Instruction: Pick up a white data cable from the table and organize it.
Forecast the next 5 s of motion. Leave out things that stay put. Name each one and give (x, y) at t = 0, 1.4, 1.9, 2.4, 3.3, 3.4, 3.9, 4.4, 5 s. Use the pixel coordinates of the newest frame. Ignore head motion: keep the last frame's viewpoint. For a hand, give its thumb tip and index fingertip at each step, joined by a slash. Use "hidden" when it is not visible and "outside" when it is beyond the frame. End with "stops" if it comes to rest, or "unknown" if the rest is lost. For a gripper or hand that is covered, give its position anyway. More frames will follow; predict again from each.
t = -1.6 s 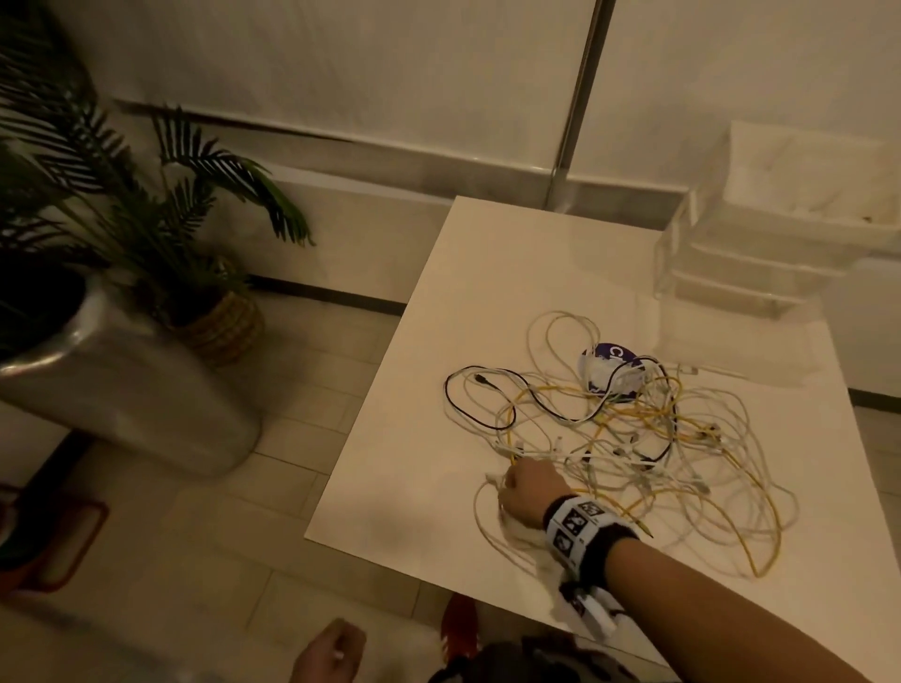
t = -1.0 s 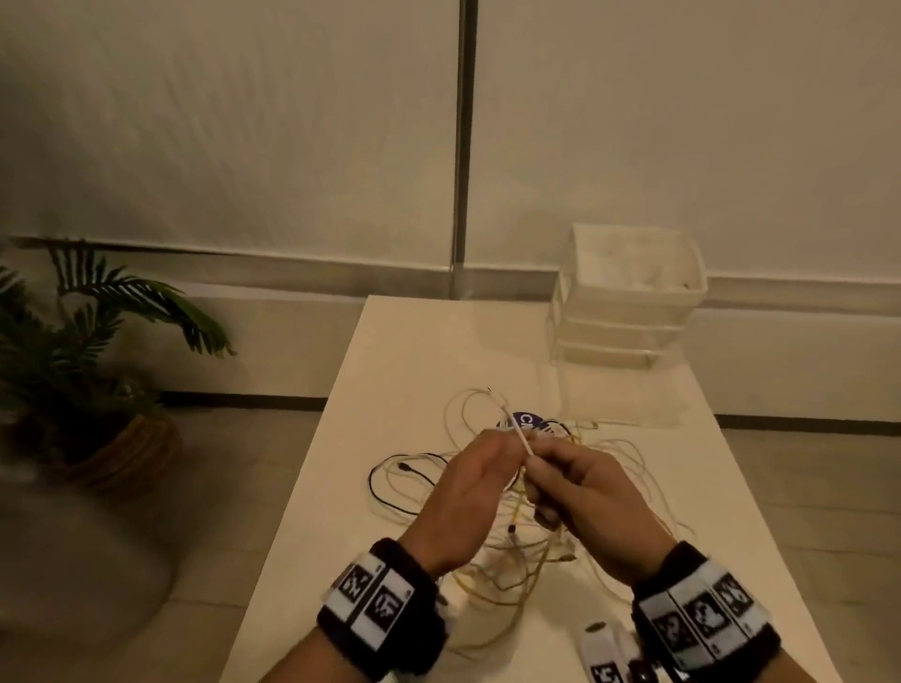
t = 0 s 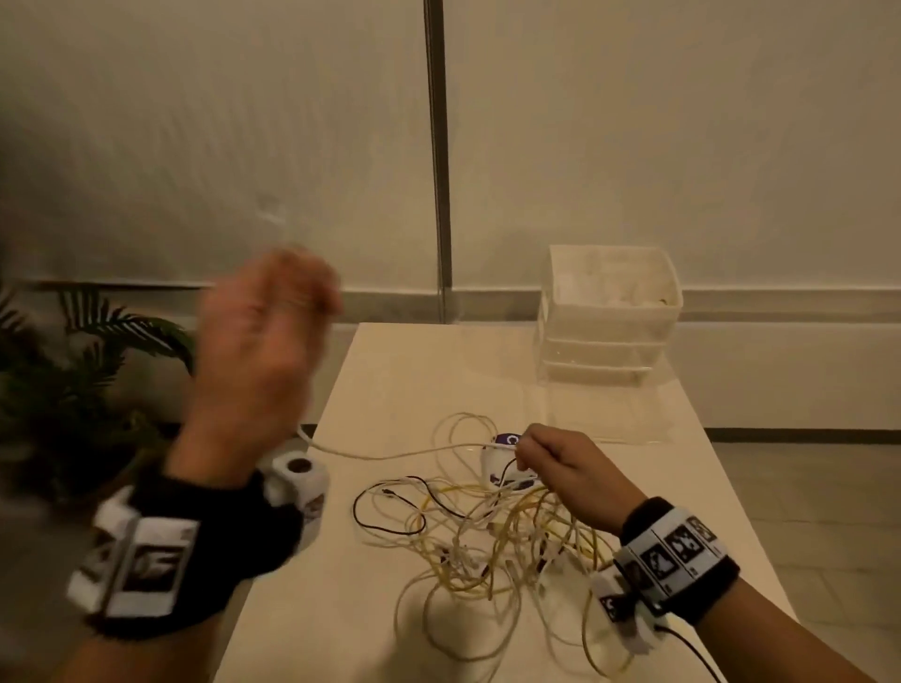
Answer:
white data cable with wide plug: (380, 456) (544, 398) (379, 464) (396, 565) (504, 606) (506, 603) (510, 571) (488, 545) (458, 502)
white USB data cable: hidden hidden hidden (646, 584) (646, 584) (646, 584) (638, 537) (683, 462) (600, 289)
left hand: (324, 276)/(353, 324) (536, 360)/(531, 394) (304, 304)/(341, 353) (315, 396)/(322, 470) (518, 501)/(482, 558) (512, 499)/(477, 557) (517, 482)/(485, 543) (498, 437)/(500, 492) (465, 342)/(501, 359)
right hand: (519, 440)/(525, 471) (558, 417)/(549, 459) unknown

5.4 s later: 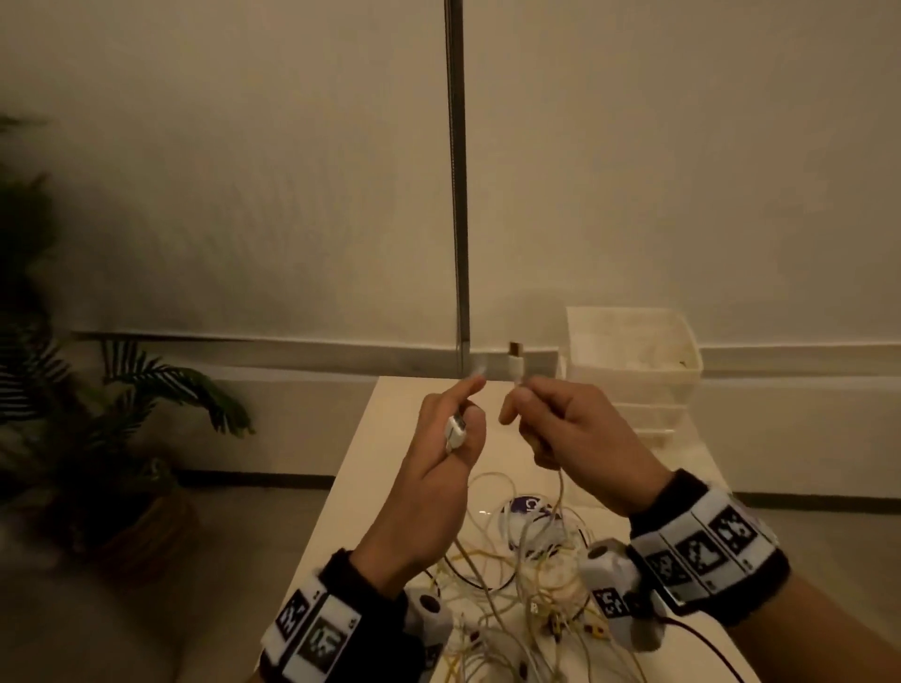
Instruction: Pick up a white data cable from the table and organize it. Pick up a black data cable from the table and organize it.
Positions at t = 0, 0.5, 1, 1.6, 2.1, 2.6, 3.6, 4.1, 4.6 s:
white data cable with wide plug: (453, 563) (436, 515) (459, 584) (425, 518) (481, 670) (447, 598) hidden hidden (193, 679)
white USB data cable: (559, 486) (458, 456) (548, 487) (516, 425) (621, 503) (543, 483) hidden hidden outside
black data cable: (500, 570) (500, 570) (500, 570) (500, 570) (500, 570) (500, 570) (500, 570) (500, 570) (406, 561)
left hand: (473, 414)/(489, 378) (392, 347)/(447, 386) (504, 457)/(541, 429) (401, 322)/(415, 370) (527, 459)/(592, 415) (433, 359)/(446, 397) unknown
right hand: (516, 387)/(506, 423) (488, 492)/(480, 526) (538, 473)/(555, 514) (578, 491)/(567, 518) (588, 440)/(574, 487) (603, 546)/(599, 584) unknown

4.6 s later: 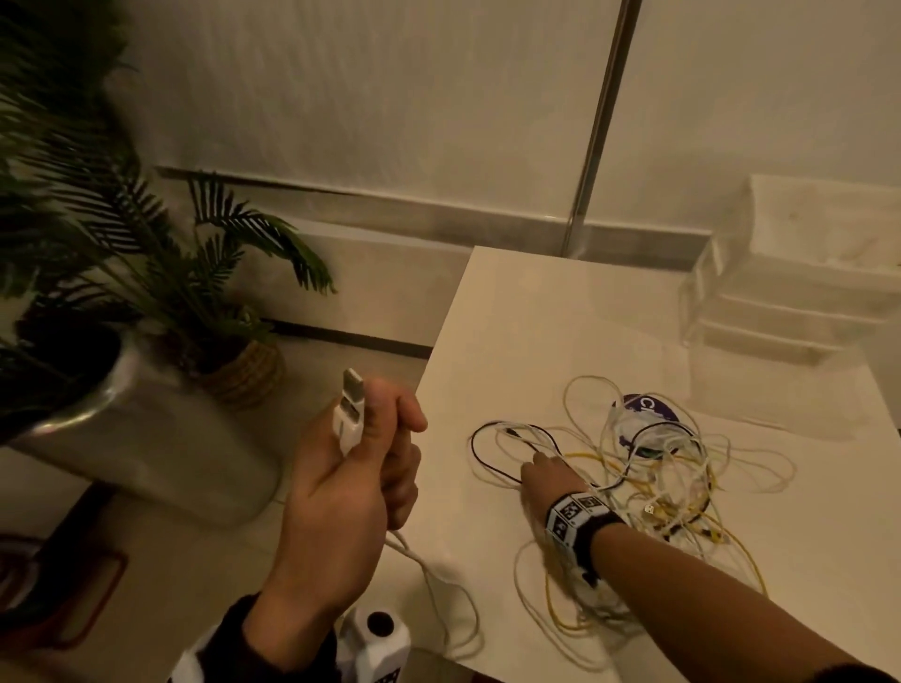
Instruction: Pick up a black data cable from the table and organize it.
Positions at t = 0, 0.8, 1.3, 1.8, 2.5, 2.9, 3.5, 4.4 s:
white data cable with wide plug: (425, 570) (623, 556) (741, 539) (752, 536) (686, 603) (753, 539) (737, 583) (732, 581)
white USB data cable: (458, 589) (631, 557) (752, 541) (767, 539) (708, 617) (761, 546) (753, 602) (743, 585)
black data cable: (518, 439) (644, 350) outside (864, 438) (809, 465) (889, 353) (892, 198) (775, 251)
left hand: (383, 392)/(417, 438) (632, 311)/(657, 382) (811, 333)/(874, 266) (832, 326)/(827, 389) (864, 366)/(829, 362) (869, 292)/(834, 342) (768, 301)/(843, 194) (838, 385)/(899, 398)
right hand: (535, 486)/(530, 475) (733, 356)/(706, 348) outside (863, 487)/(780, 458) (879, 443)/(882, 504) (897, 404)/(885, 452) (875, 394)/(861, 419) outside

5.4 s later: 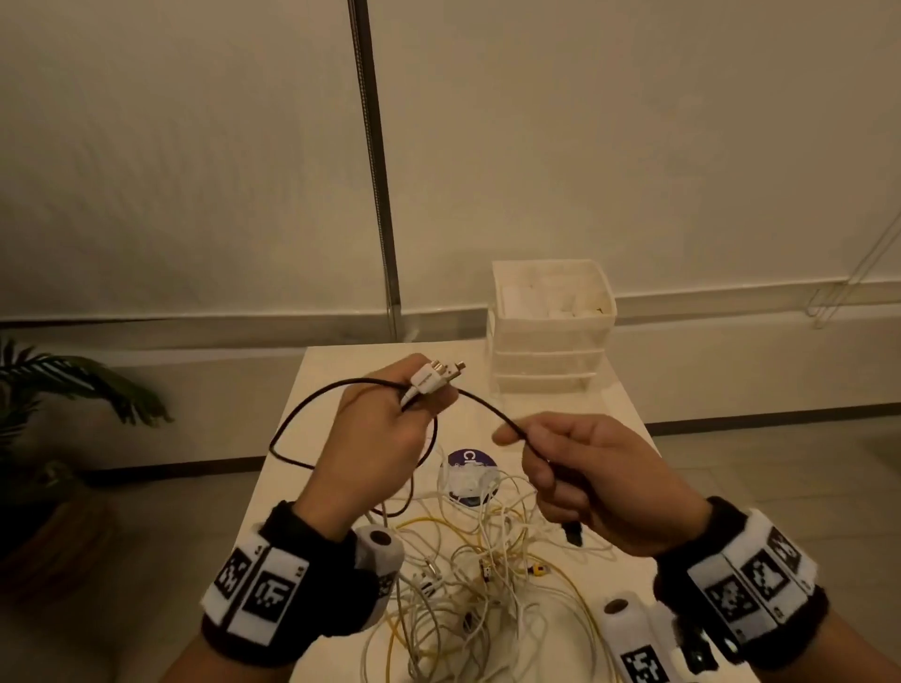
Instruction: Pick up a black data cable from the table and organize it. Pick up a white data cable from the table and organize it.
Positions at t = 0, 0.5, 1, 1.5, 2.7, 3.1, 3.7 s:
white data cable with wide plug: (394, 542) (286, 675) outside outside outside outside outside
white USB data cable: (403, 521) (314, 670) outside outside outside outside outside
black data cable: (359, 383) (467, 520) outside outside outside outside outside
white data cable with angled plug: hidden hidden hidden outside (496, 645) (483, 607) (481, 592)
left hand: (455, 392)/(445, 410) (371, 561)/(392, 513) (221, 465)/(188, 529) (371, 643)/outside (254, 650)/(226, 678) (242, 662)/(207, 661) (221, 664)/outside
right hand: (530, 428)/(497, 443) (680, 536)/(650, 540) outside outside (553, 628)/(535, 628) (492, 599)/(482, 579) (514, 602)/(493, 593)

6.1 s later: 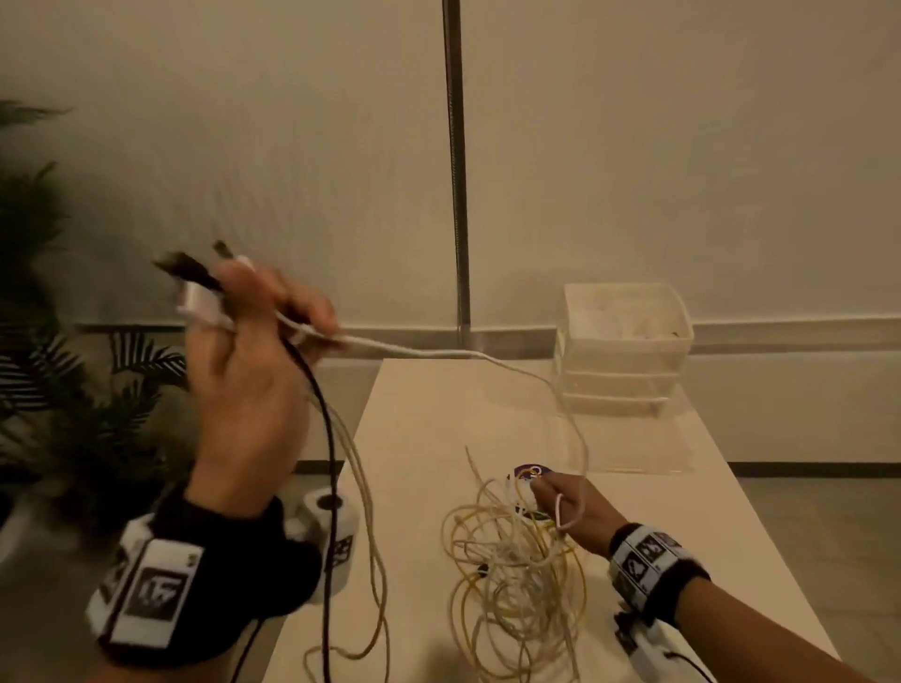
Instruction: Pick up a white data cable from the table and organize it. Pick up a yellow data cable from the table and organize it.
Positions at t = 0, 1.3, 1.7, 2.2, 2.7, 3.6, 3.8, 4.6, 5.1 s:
white data cable with wide plug: (363, 507) (414, 662) (444, 664) (418, 617) outside outside outside outside (473, 603)
white USB data cable: (372, 528) (418, 665) (449, 665) (452, 588) (419, 669) outside outside outside (479, 608)
black data cable: (331, 458) (451, 603) (505, 608) (477, 563) (435, 660) outside outside outside (507, 612)
white data cable with angled plug: (472, 355) (526, 443) (546, 470) (512, 409) (495, 494) outside outside outside (488, 621)
yellow data cable: (510, 570) (510, 570) (510, 570) (510, 570) (510, 570) (510, 570) (553, 638) (602, 567) (560, 552)
left hand: (235, 258)/(285, 298) (458, 435)/(455, 357) (507, 444)/(523, 452) (403, 398)/(436, 397) unknown
right hand: (529, 481)/(547, 508) (549, 459)/(562, 492) (547, 454)/(553, 488) (557, 480)/(561, 509) unknown

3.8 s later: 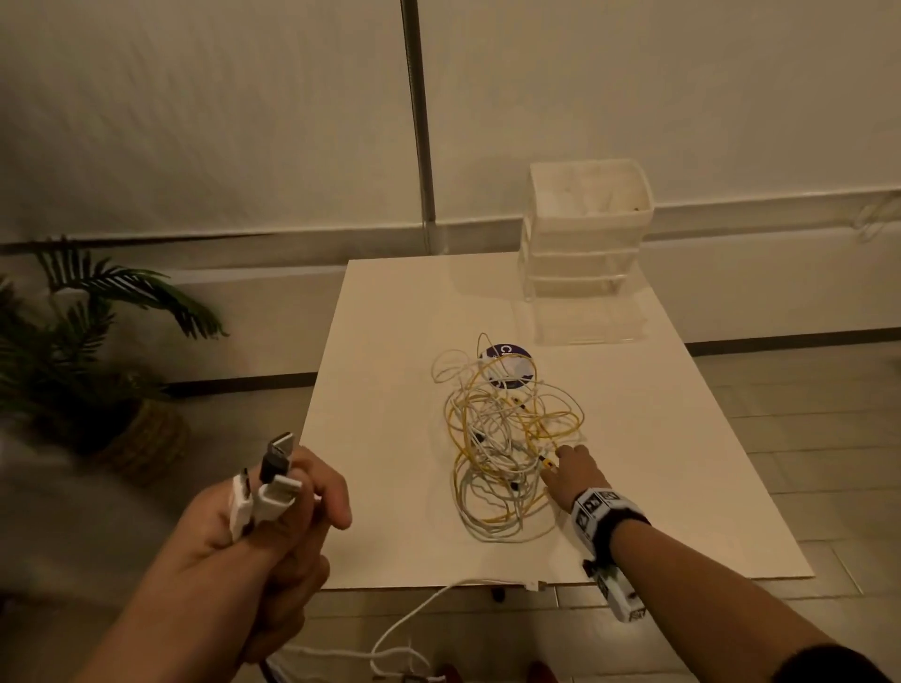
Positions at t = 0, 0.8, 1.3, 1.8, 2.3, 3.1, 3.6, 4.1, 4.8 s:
white data cable with wide plug: (317, 652) (446, 477) (462, 398) (414, 304) (423, 443) (353, 427) (429, 452) (386, 437) hidden
white USB data cable: (352, 655) (453, 483) (467, 401) (421, 304) (440, 428) (377, 423) (447, 445) (400, 422) hidden
black data cable: (275, 662) (474, 455) (491, 401) (431, 311) (451, 382) (369, 376) (467, 406) (402, 378) hidden
white data cable with angled plug: (408, 617) (465, 489) (475, 410) (425, 323) (445, 428) (408, 399) (453, 441) (414, 406) hidden
yellow data cable: (528, 444) (575, 327) (544, 285) (446, 242) (525, 291) (460, 244) (534, 295) (440, 231) hidden
left hand: (300, 532)/(330, 531) (453, 310)/(487, 312) (519, 261)/(529, 257) (339, 128)/(377, 188) (508, 272)/(507, 280) (353, 189)/(348, 190) (477, 275)/(499, 280) (305, 201)/(326, 197) unknown
right hand: (544, 469)/(557, 458) (629, 235)/(615, 249) (514, 269)/(544, 265) (506, 341)/(502, 360) (492, 274)/(484, 280) (542, 315)/(534, 335) (527, 249)/(528, 285) (561, 361)/(557, 390) unknown

